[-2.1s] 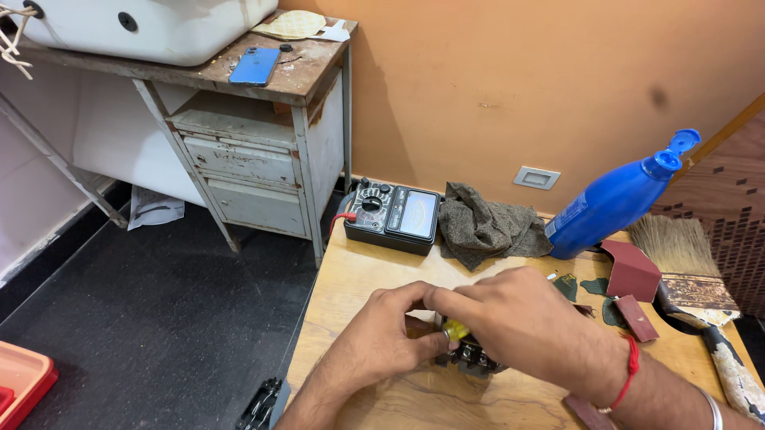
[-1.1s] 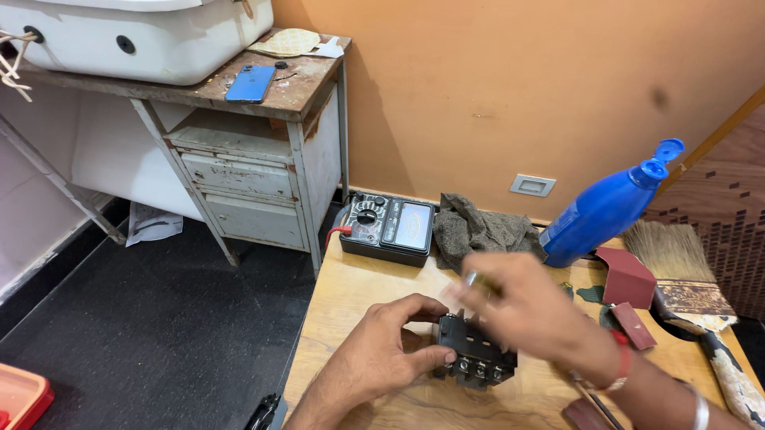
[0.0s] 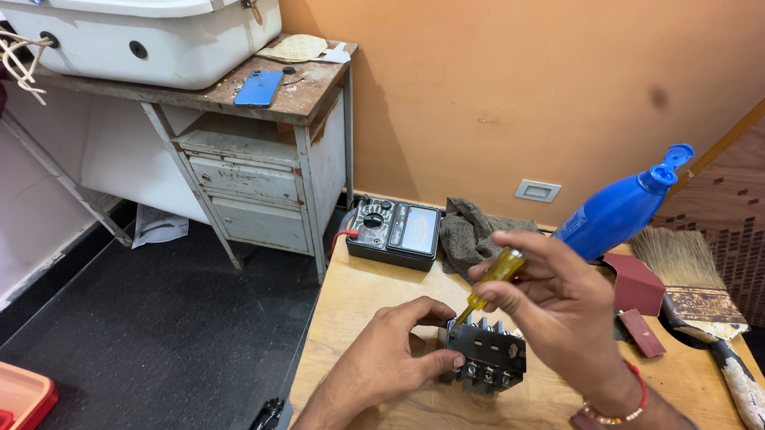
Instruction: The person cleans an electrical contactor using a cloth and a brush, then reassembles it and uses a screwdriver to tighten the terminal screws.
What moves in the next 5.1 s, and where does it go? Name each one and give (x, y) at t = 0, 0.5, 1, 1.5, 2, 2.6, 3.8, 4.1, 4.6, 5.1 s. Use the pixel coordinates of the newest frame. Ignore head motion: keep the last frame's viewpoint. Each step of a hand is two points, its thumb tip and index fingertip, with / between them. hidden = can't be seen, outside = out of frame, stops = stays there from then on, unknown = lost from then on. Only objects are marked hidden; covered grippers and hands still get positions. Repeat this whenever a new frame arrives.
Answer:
small yellow screwdriver: (490, 282) (489, 289) (473, 295) (478, 288) (482, 284) (473, 290) (541, 259) (602, 315) (606, 342) (611, 375)
large amber-handled screwdriver: (590, 392) (590, 392) (590, 392) (590, 392) (590, 392) (590, 392) (590, 392) (590, 392) (573, 364) (641, 341)
black and grey electrical contactor: (485, 356) (485, 356) (486, 361) (486, 354) (482, 349) (482, 352) (480, 342) (475, 342) (478, 346) (489, 346)
left hand: (462, 364)/(450, 317) (461, 367)/(451, 322) (461, 373)/(453, 328) (463, 365)/(452, 320) (460, 358)/(449, 315) (463, 356)/(452, 310) (456, 348)/(448, 310) (453, 349)/(443, 310) (455, 349)/(445, 311) (467, 350)/(455, 311)
right hand: (487, 289)/(496, 239) (481, 301)/(494, 244) (475, 305)/(461, 252) (469, 297)/(468, 251) (454, 285)/(458, 251) (444, 283)/(449, 245) (501, 261)/(537, 210) (588, 333)/(593, 299) (543, 358)/(551, 322) (593, 253)/(700, 155)

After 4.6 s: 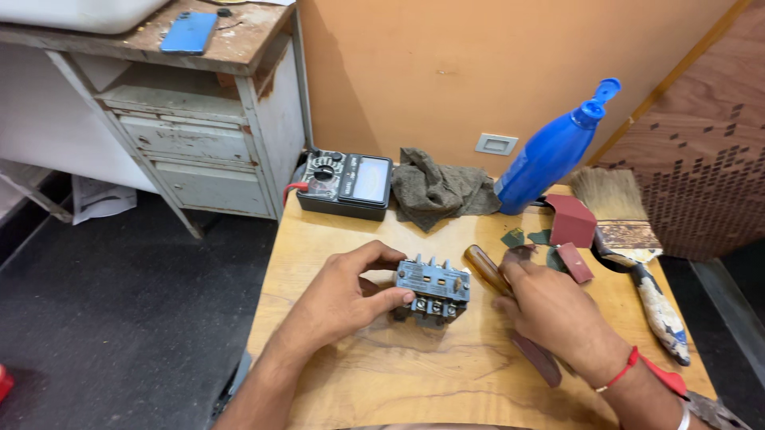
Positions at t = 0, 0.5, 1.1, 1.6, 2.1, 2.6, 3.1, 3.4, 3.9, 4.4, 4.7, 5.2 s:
small yellow screwdriver: (549, 280) (553, 307) stops
large amber-handled screwdriver: (494, 277) (509, 208) (430, 212) (427, 208) (427, 204) (454, 193) (474, 215) (466, 218) (467, 216) (490, 224) (461, 209) (468, 208)
black and grey electrical contactor: (432, 291) (441, 291) (438, 292) (439, 291) (434, 291) (434, 294) (441, 290) (446, 290) (444, 285) (447, 284) (449, 285) (450, 291)
left hand: (409, 295)/(400, 262) (419, 295)/(410, 261) (418, 297)/(408, 260) (416, 298)/(407, 263) (411, 295)/(405, 263) (414, 296)/(407, 266) (418, 292)/(413, 261) (440, 313)/(435, 255) (446, 313)/(449, 257) (451, 321)/(445, 255) stops
right hand: (496, 301)/(503, 267) (529, 187)/(623, 82) (478, 196)/(546, 114) (453, 199)/(524, 108) (434, 200)/(460, 123) (412, 178)/(441, 107) (427, 193)/(469, 117) (435, 180)/(453, 99) (458, 186)/(446, 111) (448, 184)/(502, 112) (456, 187)/(446, 113) (436, 176)/(466, 84)

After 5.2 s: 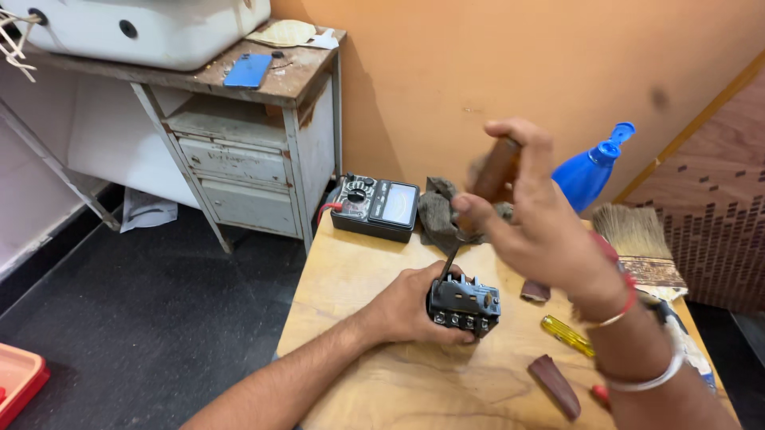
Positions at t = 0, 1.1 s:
right hand: (454, 196)/(483, 119) (451, 192)/(504, 142)

